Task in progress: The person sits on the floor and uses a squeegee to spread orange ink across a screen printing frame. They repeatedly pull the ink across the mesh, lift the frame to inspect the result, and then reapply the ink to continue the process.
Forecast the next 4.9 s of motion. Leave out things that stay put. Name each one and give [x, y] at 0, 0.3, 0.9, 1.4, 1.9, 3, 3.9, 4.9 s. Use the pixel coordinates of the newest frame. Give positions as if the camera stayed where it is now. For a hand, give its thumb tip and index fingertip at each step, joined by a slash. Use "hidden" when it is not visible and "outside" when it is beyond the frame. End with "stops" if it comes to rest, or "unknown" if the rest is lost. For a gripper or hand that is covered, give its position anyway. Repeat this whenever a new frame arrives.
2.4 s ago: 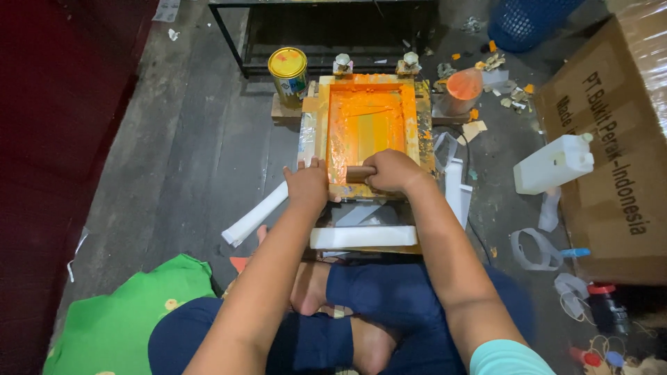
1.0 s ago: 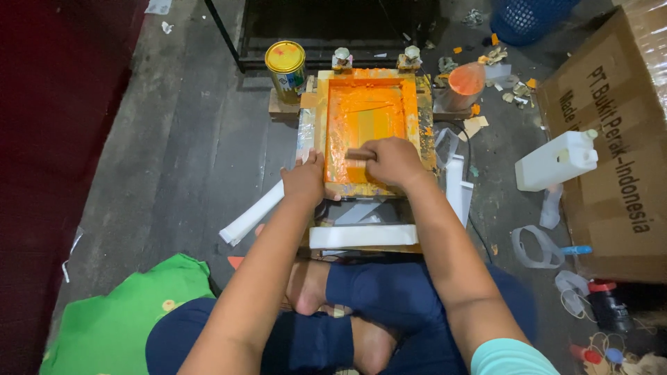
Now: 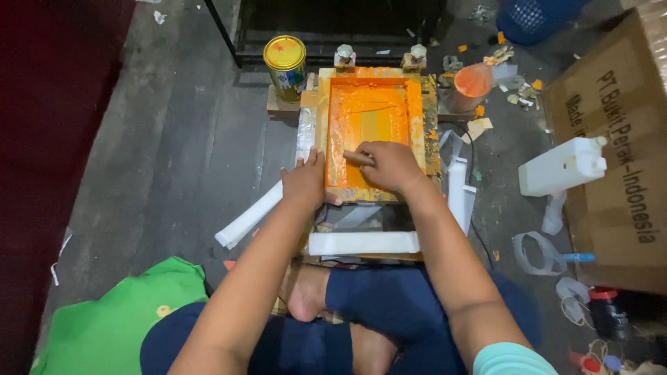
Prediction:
wooden squeegee: [362, 159] [366, 187] [374, 153] [371, 190] [373, 153] [373, 180] [374, 139] [413, 194]
wooden screen printing frame with orange ink: [370, 132] [372, 140] [373, 135] [373, 140] [374, 134] [375, 146] [373, 133] [375, 155]
left hand: [336, 203]/[321, 154] [332, 200]/[321, 171] [335, 202]/[321, 156] [332, 200]/[321, 164] [330, 199]/[319, 146] [318, 190]/[320, 168] [333, 205]/[320, 140] [336, 205]/[324, 176]
right hand: [366, 166]/[360, 161] [371, 189]/[360, 181] [382, 159]/[366, 148] [383, 192]/[363, 183] [380, 162]/[366, 149] [379, 186]/[368, 163] [381, 151]/[368, 136] [420, 202]/[402, 178]

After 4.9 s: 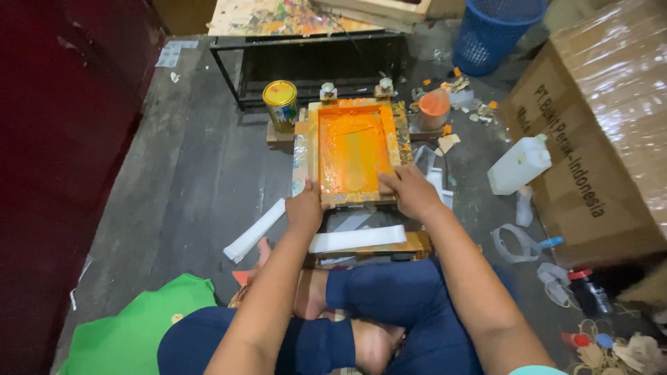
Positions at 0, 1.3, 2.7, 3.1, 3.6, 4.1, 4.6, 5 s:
wooden squeegee: [389, 182] [400, 141] [392, 184] stops
wooden screen printing frame with orange ink: [353, 151] [350, 130] [350, 150] stops
translucent white strip: hidden [356, 183] [359, 233] [369, 257] [374, 260] [381, 246] [352, 237] [333, 202]
left hand: [328, 205]/[316, 182] [347, 210]/[354, 206] [297, 264]/[303, 252] [299, 268]/[299, 249] [306, 267]/[307, 249] [327, 263]/[324, 242] [301, 244]/[302, 229] [285, 210]/[286, 197]
right hand: [398, 193]/[381, 176] [389, 162]/[397, 137] [360, 262]/[361, 231] [349, 267]/[343, 233] [341, 274]/[346, 286] [348, 254]/[345, 239] [374, 229]/[372, 227] [378, 195]/[373, 187]

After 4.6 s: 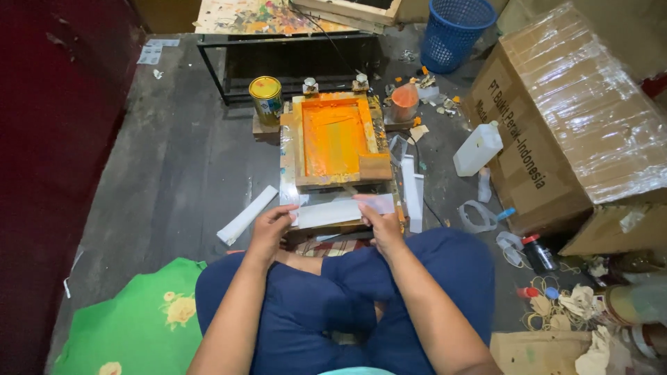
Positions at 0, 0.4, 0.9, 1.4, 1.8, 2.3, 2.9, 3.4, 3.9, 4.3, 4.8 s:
translucent white strip: [343, 209] [325, 180] [305, 199] [305, 201] [322, 194] [333, 192] [339, 191] [342, 194] [344, 196] [353, 203] [356, 206]
left hand: [298, 217]/[298, 205] [282, 189]/[281, 178] [298, 205]/[302, 185] [297, 206]/[297, 197] [279, 200]/[279, 192] [290, 206]/[288, 197] [294, 206]/[291, 205] [284, 216]/[288, 207] [295, 214]/[293, 203] [306, 219]/[305, 207] [316, 224]/[315, 210]
right hand: [362, 202]/[360, 201] [364, 172]/[359, 167] [352, 191]/[348, 183] [351, 198]/[350, 191] [366, 189]/[365, 182] [379, 182]/[378, 175] [385, 178]/[381, 182] [375, 185]/[386, 164] [377, 187]/[375, 179] [356, 200]/[351, 192] [331, 209]/[327, 205]

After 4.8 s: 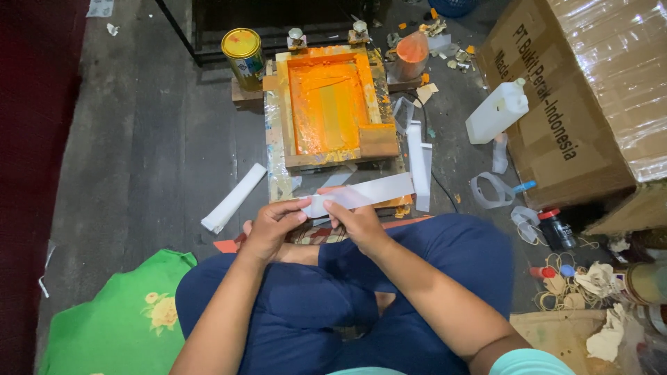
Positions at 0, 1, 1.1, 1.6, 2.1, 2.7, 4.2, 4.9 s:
translucent white strip: [356, 195] [329, 187] [323, 187] [309, 187] [302, 190] [292, 199] [329, 184] [215, 189]
left hand: [310, 219]/[309, 201] [278, 196]/[273, 190] [276, 194]/[269, 189] [262, 190]/[246, 191] [276, 203]/[273, 174] [309, 201]/[314, 182] [292, 197]/[290, 181] [182, 205]/[180, 197]
right hand: [327, 201]/[322, 195] [357, 181]/[354, 171] [359, 180]/[356, 169] [365, 176]/[355, 167] [358, 178]/[351, 167] [342, 189]/[349, 182] [378, 168]/[383, 161] [263, 169]/[260, 162]

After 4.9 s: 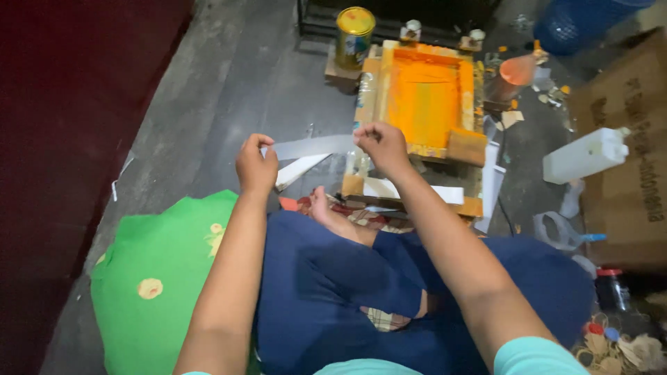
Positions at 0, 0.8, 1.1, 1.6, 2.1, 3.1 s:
translucent white strip: [311, 147] [303, 156] [305, 160] [306, 155] [320, 161] [320, 161]
left hand: [269, 153]/[271, 146] [276, 171]/[275, 167] [280, 178]/[277, 169] [294, 174]/[278, 159] [340, 157]/[322, 124] [363, 207]/[372, 197]
right hand: [357, 142]/[357, 135] [330, 139]/[325, 133] [338, 149]/[323, 137] [322, 146]/[317, 129] [391, 173]/[386, 146] [441, 214]/[438, 204]

